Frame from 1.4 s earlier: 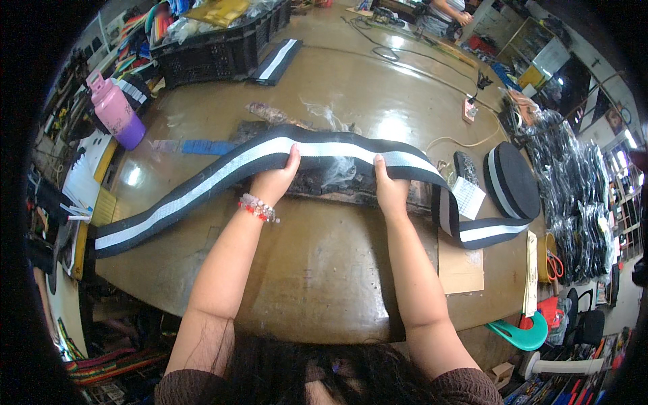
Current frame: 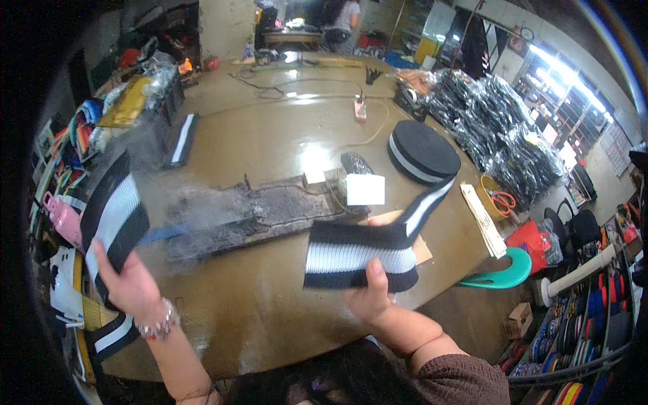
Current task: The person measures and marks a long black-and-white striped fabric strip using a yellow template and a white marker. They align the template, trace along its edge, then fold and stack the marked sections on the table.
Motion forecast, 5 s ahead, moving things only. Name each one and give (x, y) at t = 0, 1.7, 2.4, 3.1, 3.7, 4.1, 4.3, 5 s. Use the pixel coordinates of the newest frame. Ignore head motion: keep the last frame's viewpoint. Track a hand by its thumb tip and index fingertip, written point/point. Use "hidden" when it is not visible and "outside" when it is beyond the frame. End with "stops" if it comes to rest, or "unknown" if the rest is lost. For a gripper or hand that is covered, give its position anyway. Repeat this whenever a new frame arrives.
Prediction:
long black-and-white striped strip: (109, 228) (196, 210) (197, 218) (198, 218) (159, 242) (137, 250) (157, 234) (201, 206)
short striped webbing piece: hidden hidden hidden hidden (339, 171) (306, 227) (312, 242) (312, 242)
left hand: (117, 244)/(103, 241) (186, 208)/(183, 213) (194, 219)/(189, 223) (192, 216)/(191, 226) (190, 217)/(187, 221) (155, 218)/(155, 212) (208, 203)/(201, 191) (197, 206)/(188, 203)
right hand: (377, 228)/(377, 190) (316, 159)/(335, 131) (313, 184)/(317, 176) (312, 185)/(321, 166) (319, 176)/(330, 167) (309, 227)/(330, 214) (254, 231)/(245, 215) (312, 167)/(318, 170)

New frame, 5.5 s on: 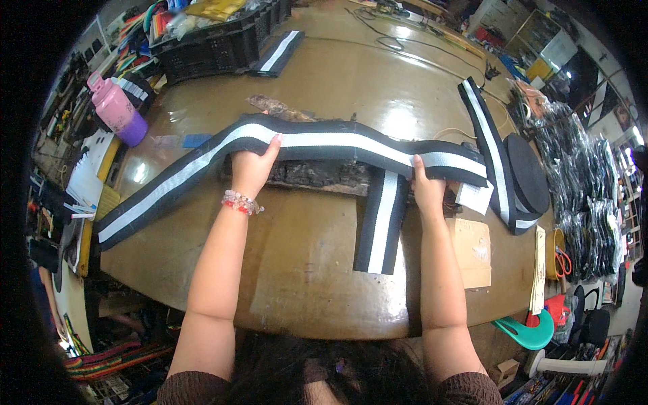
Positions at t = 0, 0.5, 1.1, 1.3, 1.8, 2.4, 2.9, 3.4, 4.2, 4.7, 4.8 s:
long black-and-white striped strip: (278, 139) (276, 138) (274, 139) (277, 140) (198, 154) (186, 191) (184, 196) (181, 200) (208, 198) (280, 170) (272, 146)
short striped webbing piece: hidden hidden hidden hidden (452, 174) (382, 196) (382, 217) stops
left hand: (280, 137)/(268, 116) (278, 138)/(268, 117) (279, 139)/(270, 120) (278, 138)/(268, 116) (227, 124)/(225, 110) (204, 178)/(203, 157) (212, 178)/(210, 158) (217, 177)/(216, 157) (256, 178)/(251, 140) (245, 163)/(241, 132) (259, 140)/(257, 112)
right hand: (415, 156)/(416, 165) (411, 161)/(414, 167) (413, 157)/(418, 163) (415, 158)/(419, 165) (457, 156)/(463, 141) (397, 186)/(407, 177) unknown

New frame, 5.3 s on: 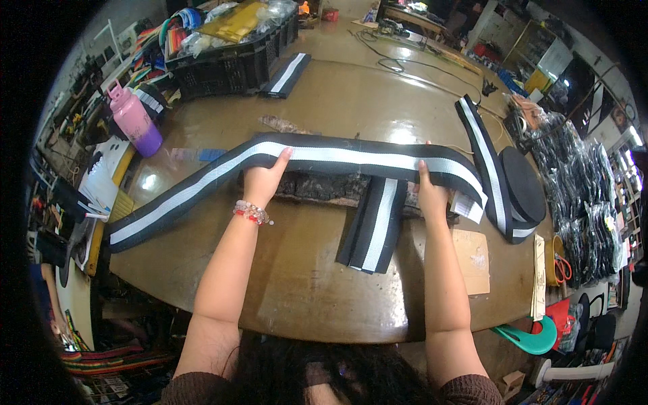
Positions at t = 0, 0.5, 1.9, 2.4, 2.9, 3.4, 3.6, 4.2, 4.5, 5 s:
long black-and-white striped strip: (283, 152) (286, 156) (256, 153) (212, 175) (242, 145) (292, 136) (286, 138) (277, 152) (280, 152) (283, 153)
short striped webbing piece: hidden hidden hidden (445, 168) (376, 219) stops
left hand: (290, 152)/(280, 156) (291, 156)/(280, 159) (289, 155)/(279, 163) (258, 145)/(259, 159) (306, 134)/(303, 144) (274, 136)/(269, 119) (292, 140)/(284, 141) (291, 156)/(283, 159) stops
right hand: (419, 161)/(421, 161) (410, 169)/(416, 158) (407, 173)/(418, 171) (453, 162)/(458, 148) (365, 195)/(366, 165) (452, 151)/(462, 121) (434, 150)/(440, 133) (409, 172)/(411, 175) stops

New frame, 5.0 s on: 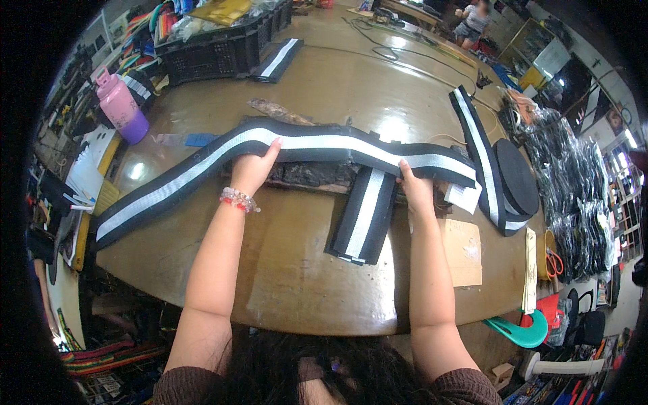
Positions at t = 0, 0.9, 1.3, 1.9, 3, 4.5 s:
long black-and-white striped strip: (271, 138) (247, 137) (212, 158) (189, 180) (192, 180) (197, 174)
short striped webbing piece: hidden hidden (418, 158) (376, 190) stops
left hand: (280, 142)/(272, 145) (281, 143)/(271, 144) (276, 142)/(262, 150) (227, 156)/(227, 149) (225, 161)/(227, 154) (224, 160)/(226, 154)
right hand: (402, 160)/(403, 162) (399, 163)/(401, 164) (406, 163)/(406, 164) (385, 189)/(402, 183) outside (267, 286)/(269, 281)

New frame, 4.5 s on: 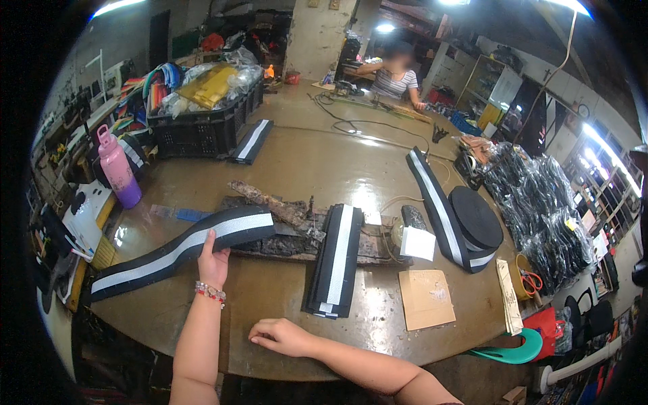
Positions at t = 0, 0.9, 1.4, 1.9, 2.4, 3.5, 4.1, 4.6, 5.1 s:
right hand: (254, 341)/(255, 337) (253, 340)/(254, 336) (254, 339)/(254, 335) (254, 339)/(255, 335) (255, 339)/(255, 335) (255, 339)/(255, 335) (254, 339)/(254, 335) (389, 325)/(390, 310) (408, 315)/(406, 296)

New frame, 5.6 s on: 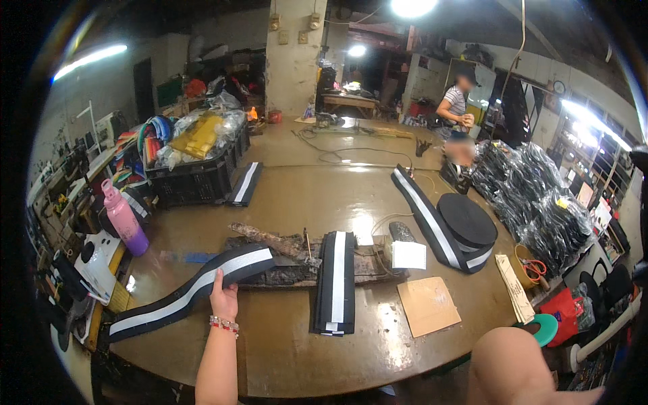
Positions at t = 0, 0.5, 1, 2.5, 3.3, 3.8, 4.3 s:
long black-and-white striped strip: (194, 290) (198, 282) (204, 276) (223, 258) (198, 273) stops
glass jar of milky coffee: hidden hidden hidden (599, 311) (517, 369) (518, 379) (544, 370)
left hand: (218, 272)/(219, 268) (213, 268)/(219, 268) (213, 267)/(220, 267) (208, 264)/(218, 262) stops
right hand: (372, 341)/(360, 323) (447, 296)/(453, 275) (550, 236)/(561, 232) (592, 307)/(611, 302) (480, 393)/(542, 337) (491, 403)/(539, 382) (520, 395)/(572, 367)

